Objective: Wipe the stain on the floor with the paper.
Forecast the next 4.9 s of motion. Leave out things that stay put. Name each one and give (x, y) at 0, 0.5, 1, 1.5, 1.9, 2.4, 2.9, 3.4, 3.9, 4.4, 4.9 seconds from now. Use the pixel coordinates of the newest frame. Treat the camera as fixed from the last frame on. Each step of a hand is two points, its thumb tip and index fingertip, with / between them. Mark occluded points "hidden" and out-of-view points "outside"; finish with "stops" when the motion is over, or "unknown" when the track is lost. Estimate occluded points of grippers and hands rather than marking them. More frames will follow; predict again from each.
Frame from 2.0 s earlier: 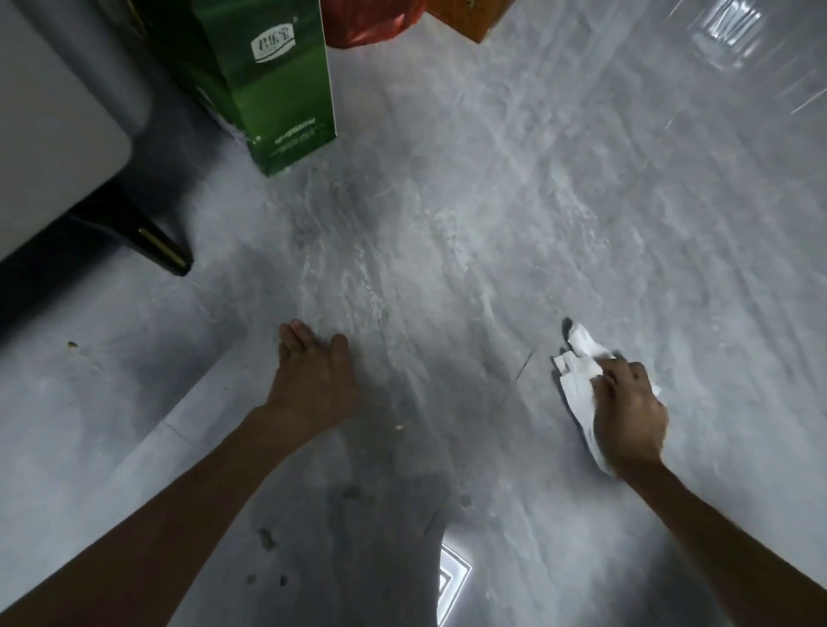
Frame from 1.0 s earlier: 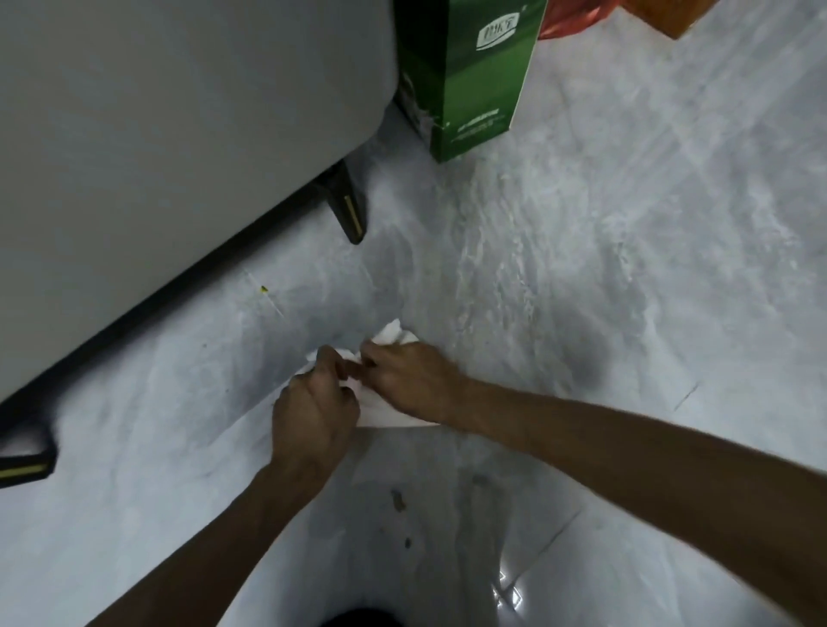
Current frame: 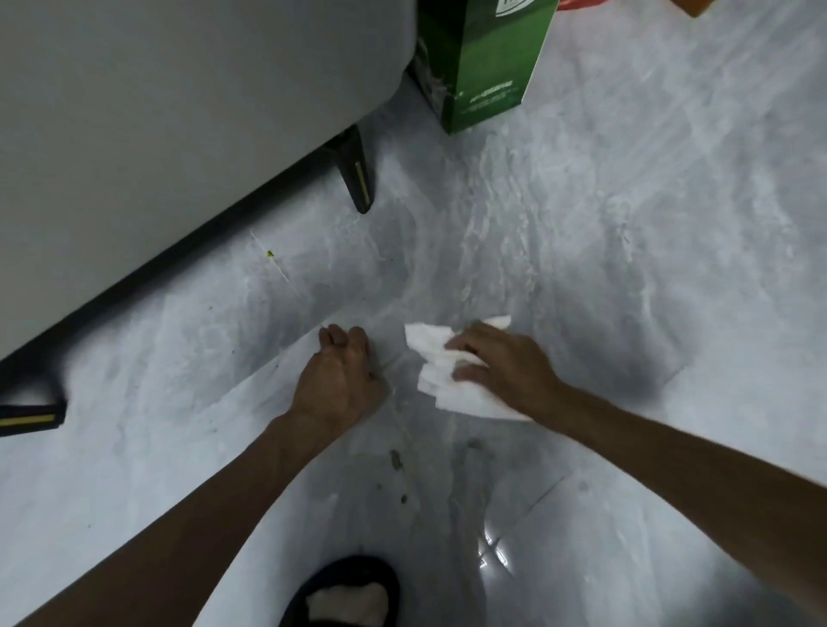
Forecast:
white paper towel: (455, 370) (672, 432) outside outside outside outside outside outside outside (536, 619) (312, 528)
left hand: (367, 372)/(357, 348) (492, 395)/(491, 358) (621, 495)/(630, 461) outside outside outside outside outside outside/(453, 603) (386, 547)/(394, 533) (285, 435)/(282, 422)
right hand: (463, 372)/(458, 353) (687, 432)/(714, 408) outside outside outside outside outside outside outside (557, 620)/(575, 576) (316, 527)/(315, 482)

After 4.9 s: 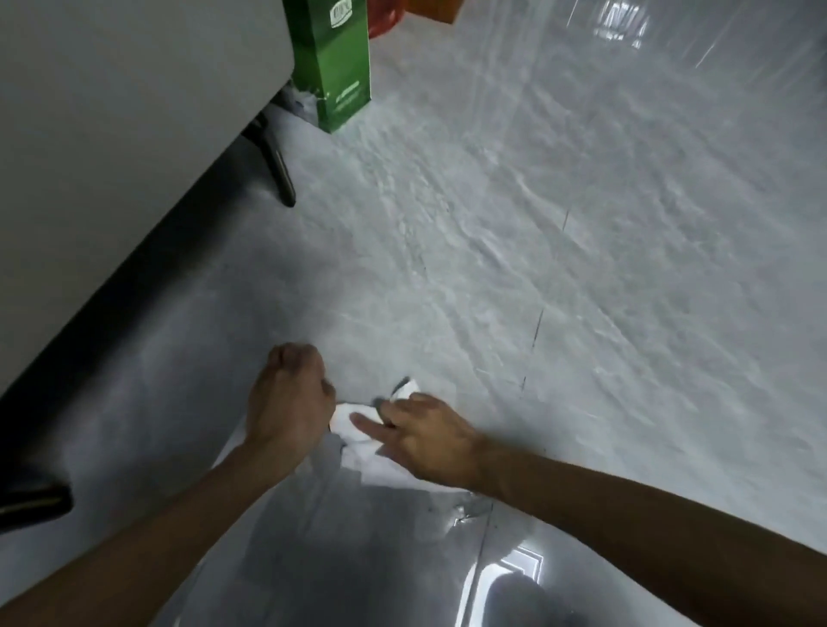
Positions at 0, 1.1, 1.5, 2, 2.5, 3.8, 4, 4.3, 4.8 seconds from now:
white paper towel: (380, 446) (344, 373) (350, 353) (367, 322) (350, 312) (336, 236) (354, 346) (423, 511) (409, 459)
left hand: (317, 382)/(309, 373) (269, 391)/(266, 382) (312, 363)/(285, 322) (323, 353)/(295, 313) (326, 354)/(298, 312) (320, 365)/(292, 316) (315, 365)/(292, 319) (293, 375)/(279, 339) (293, 428)/(285, 394)
right hand: (383, 440)/(362, 411) (348, 359)/(337, 341) (351, 334)/(343, 328) (369, 321)/(364, 314) (359, 309)/(355, 303) (332, 227)/(330, 218) (368, 337)/(340, 325) (428, 500)/(403, 494) (406, 440)/(413, 439)

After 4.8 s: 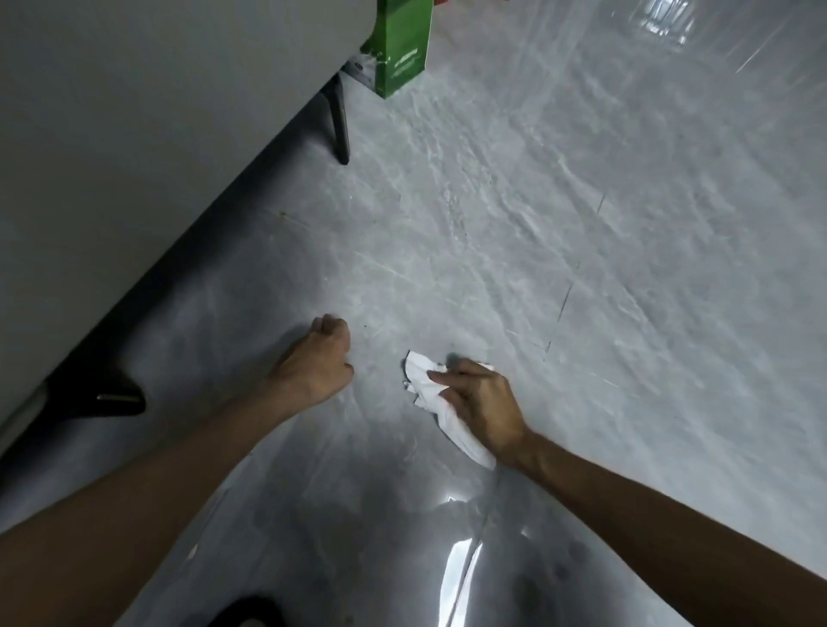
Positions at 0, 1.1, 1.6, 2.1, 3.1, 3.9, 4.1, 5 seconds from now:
white paper towel: (441, 402) (471, 431) (296, 410) (309, 339) (296, 403) (326, 386) (298, 287) (320, 313)
left hand: (341, 363)/(334, 334) (347, 343)/(347, 333) (245, 351)/(247, 346) (233, 381)/(234, 369) (245, 387)/(231, 357) (262, 367)/(246, 338) (261, 371)/(250, 346) (257, 360)/(258, 341)
right hand: (439, 385)/(445, 385) (477, 416)/(466, 392) (297, 391)/(281, 373) (316, 345)/(304, 334) (304, 393)/(297, 391) (318, 358)/(306, 352) (305, 277)/(297, 268) (324, 298)/(322, 300)

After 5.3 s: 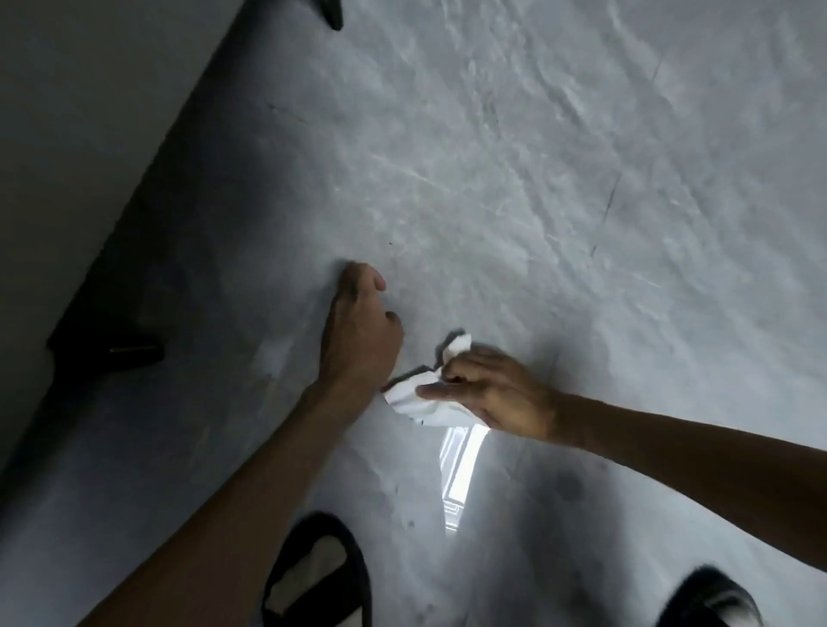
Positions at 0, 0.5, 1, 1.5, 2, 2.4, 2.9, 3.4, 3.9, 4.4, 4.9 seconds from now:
white paper towel: (430, 394) (486, 298) (417, 202) (396, 222) (376, 216) (397, 275) (404, 304) (551, 293) (667, 422) (689, 540) (724, 539)
left hand: (383, 311)/(386, 288) (385, 306)/(385, 287) (328, 377)/(335, 367) (328, 371)/(332, 354) (373, 356)/(354, 325) (370, 364)/(356, 346) (370, 358)/(357, 343) (456, 408)/(458, 396) (582, 458)/(587, 445) (662, 506)/(653, 478) (663, 515)/(648, 465)
right hand: (455, 380)/(426, 380) (509, 311)/(484, 280) (405, 216)/(397, 199) (399, 209)/(391, 199) (388, 203)/(383, 201) (396, 244)/(389, 238) (414, 295)/(403, 287) (559, 288)/(544, 272) (681, 408)/(668, 403) (743, 534)/(716, 506) (729, 566)/(744, 523)

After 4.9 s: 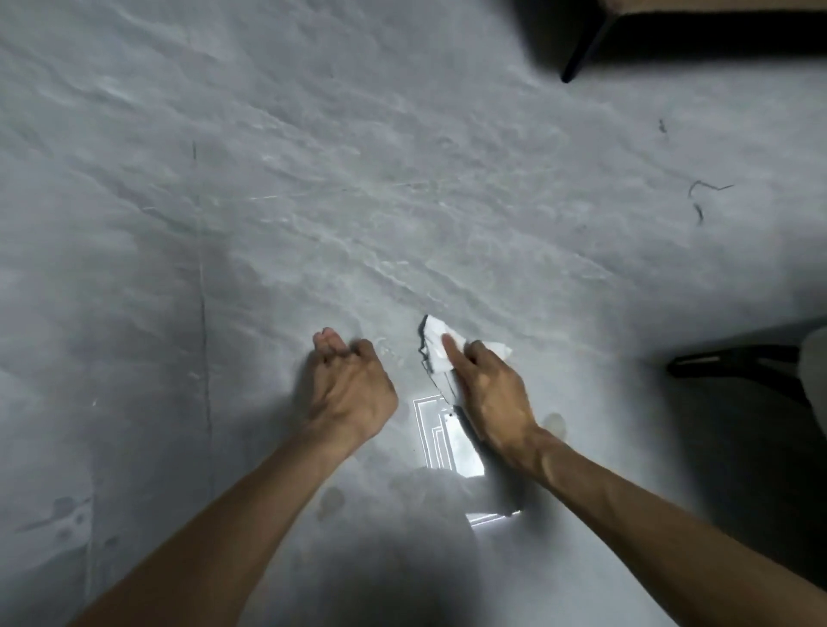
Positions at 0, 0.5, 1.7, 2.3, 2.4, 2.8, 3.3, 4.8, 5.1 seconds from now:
white paper towel: (447, 359) (496, 406) (469, 366) (470, 343) (474, 347) (480, 353) (494, 342) (104, 566) (166, 473)
left hand: (372, 372)/(350, 340) (389, 384)/(372, 371) (314, 417)/(300, 403) (320, 410)/(303, 397) (319, 410)/(303, 397) (322, 407)/(305, 390) (330, 409)/(309, 388) outside outside
right hand: (465, 379)/(451, 335) (482, 430)/(491, 385) (472, 374)/(476, 352) (475, 337)/(478, 332) (479, 340)/(482, 335) (486, 345)/(488, 340) (490, 346)/(490, 334) (151, 574)/(109, 535) (175, 455)/(145, 429)

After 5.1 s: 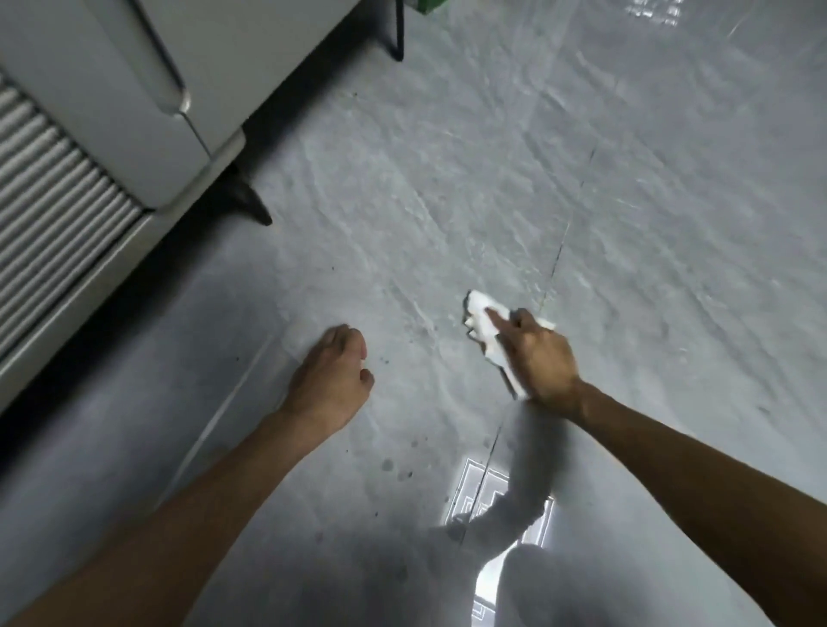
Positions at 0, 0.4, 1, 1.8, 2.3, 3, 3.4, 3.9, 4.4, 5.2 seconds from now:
white paper towel: (498, 340) (404, 397) (504, 346) (385, 224) (347, 247) (332, 298) (332, 296) (362, 274) (329, 256) (307, 279)
left hand: (362, 366)/(360, 356) (362, 345)/(363, 333) (394, 330)/(389, 314) (256, 376)/(248, 372) (253, 392)/(240, 368) (278, 375)/(260, 352) (287, 377)/(263, 345) (289, 370)/(268, 345) (289, 372)/(274, 348) (276, 366)/(265, 357)
right hand: (516, 331)/(507, 303) (428, 380)/(404, 366) (514, 317)/(505, 310) (369, 225)/(374, 217) (338, 232)/(355, 240) (336, 272)/(328, 270) (341, 264)/(333, 261) (364, 263)/(353, 255) (342, 250)/(332, 249) (312, 284)/(304, 278)

